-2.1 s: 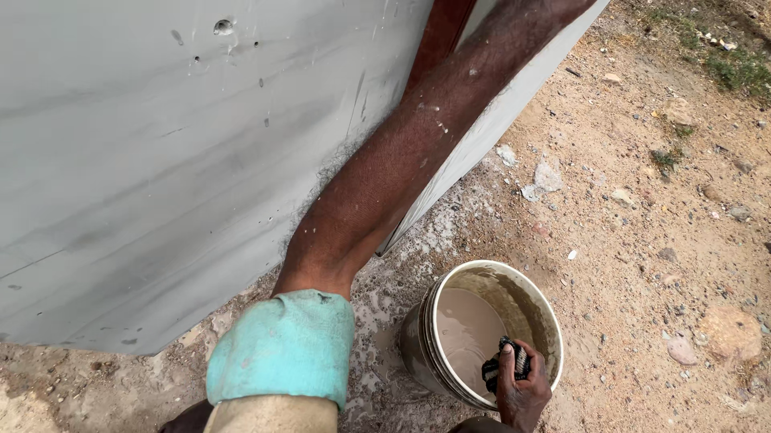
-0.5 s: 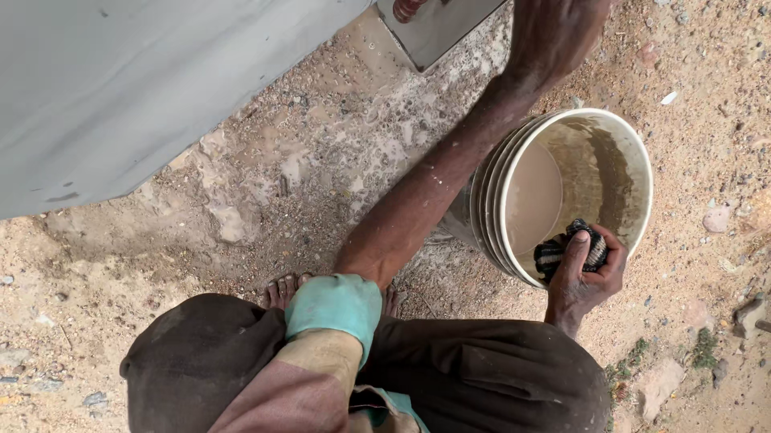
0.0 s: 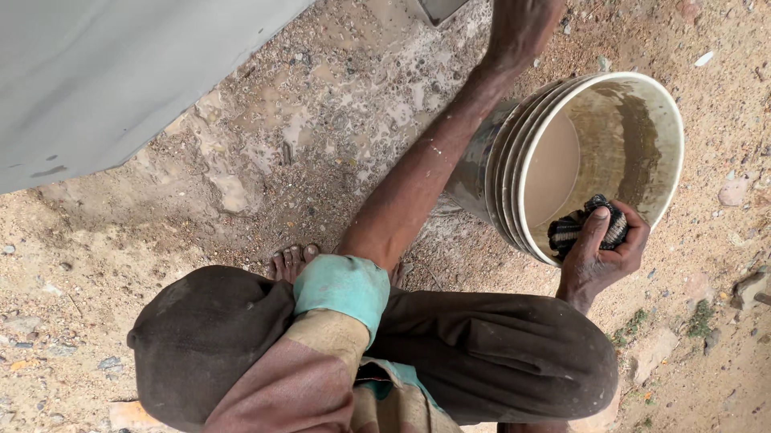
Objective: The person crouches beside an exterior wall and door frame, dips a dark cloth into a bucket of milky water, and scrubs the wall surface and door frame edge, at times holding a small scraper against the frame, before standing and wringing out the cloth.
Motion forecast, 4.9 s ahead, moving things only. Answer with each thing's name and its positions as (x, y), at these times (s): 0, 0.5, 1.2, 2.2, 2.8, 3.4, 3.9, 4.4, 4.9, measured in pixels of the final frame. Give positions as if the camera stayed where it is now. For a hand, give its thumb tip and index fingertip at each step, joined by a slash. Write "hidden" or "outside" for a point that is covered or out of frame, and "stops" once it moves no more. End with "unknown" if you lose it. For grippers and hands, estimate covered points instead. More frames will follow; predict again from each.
dark striped cloth: (585, 229) (576, 225) (556, 193) hidden hidden hidden outside (560, 48) (584, 136)
small grey scraper: hidden outside hidden outside (442, 78) (406, 90) (399, 98) (386, 99) (384, 98)
right hand: (607, 210)/(613, 211) (597, 209)/(605, 207) (567, 177)/(580, 173) unknown

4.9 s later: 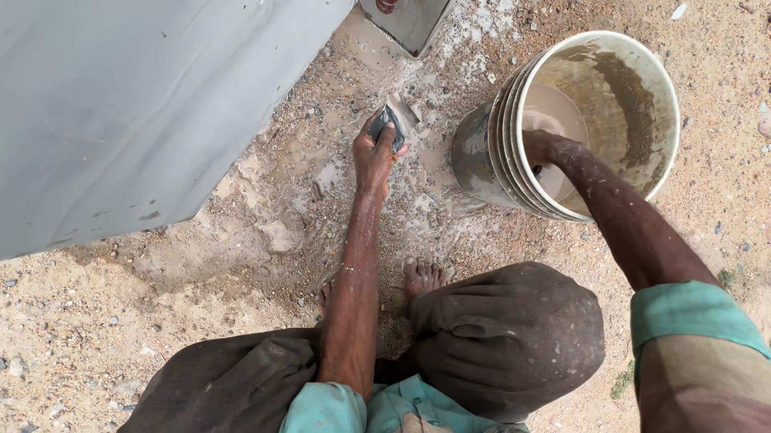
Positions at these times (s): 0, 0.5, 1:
dark striped cloth: (575, 101) (615, 150) (603, 135)
left hand: (391, 123)/(389, 110) (540, 151)/(497, 138) (510, 157)/(498, 146)
right hand: (493, 171)/(493, 158) (599, 149)/(626, 128) (586, 136)/(617, 118)

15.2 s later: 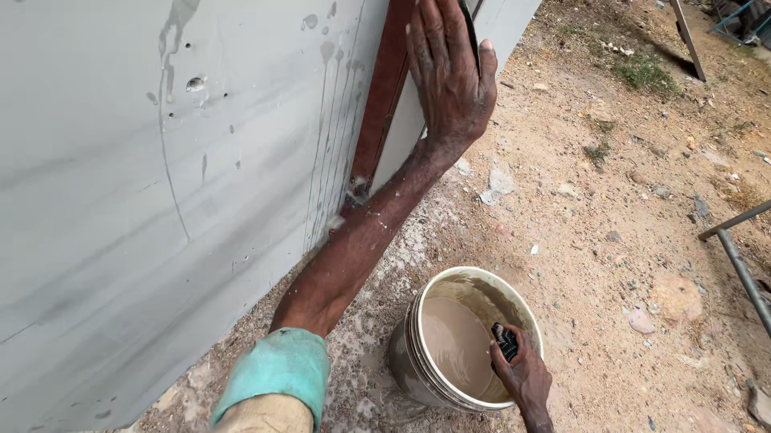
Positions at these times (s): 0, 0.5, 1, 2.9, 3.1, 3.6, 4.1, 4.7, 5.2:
dark striped cloth: (505, 343) (503, 339) (505, 341) hidden hidden hidden (369, 246) (421, 330) hidden
small grey scraper: (467, 24) hidden hidden (309, 397) (299, 422) outside outside (306, 369) (330, 367)

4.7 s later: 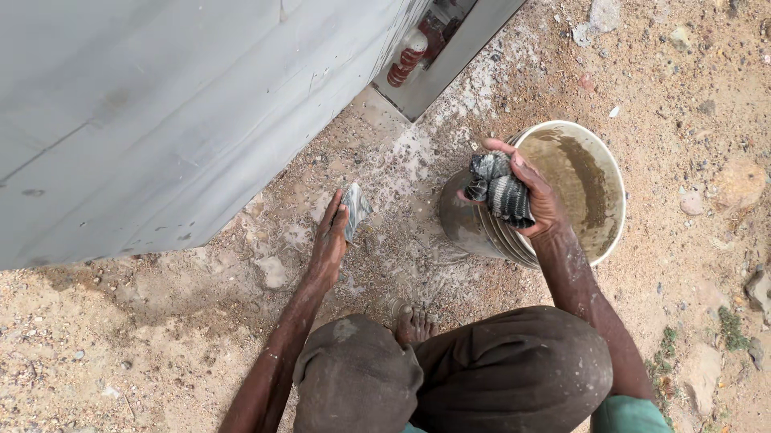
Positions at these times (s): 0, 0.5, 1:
small grey scraper: (354, 209) (378, 209) (358, 241)
left hand: (341, 212)/(338, 195) (368, 208)/(370, 196) (348, 240)/(349, 229)

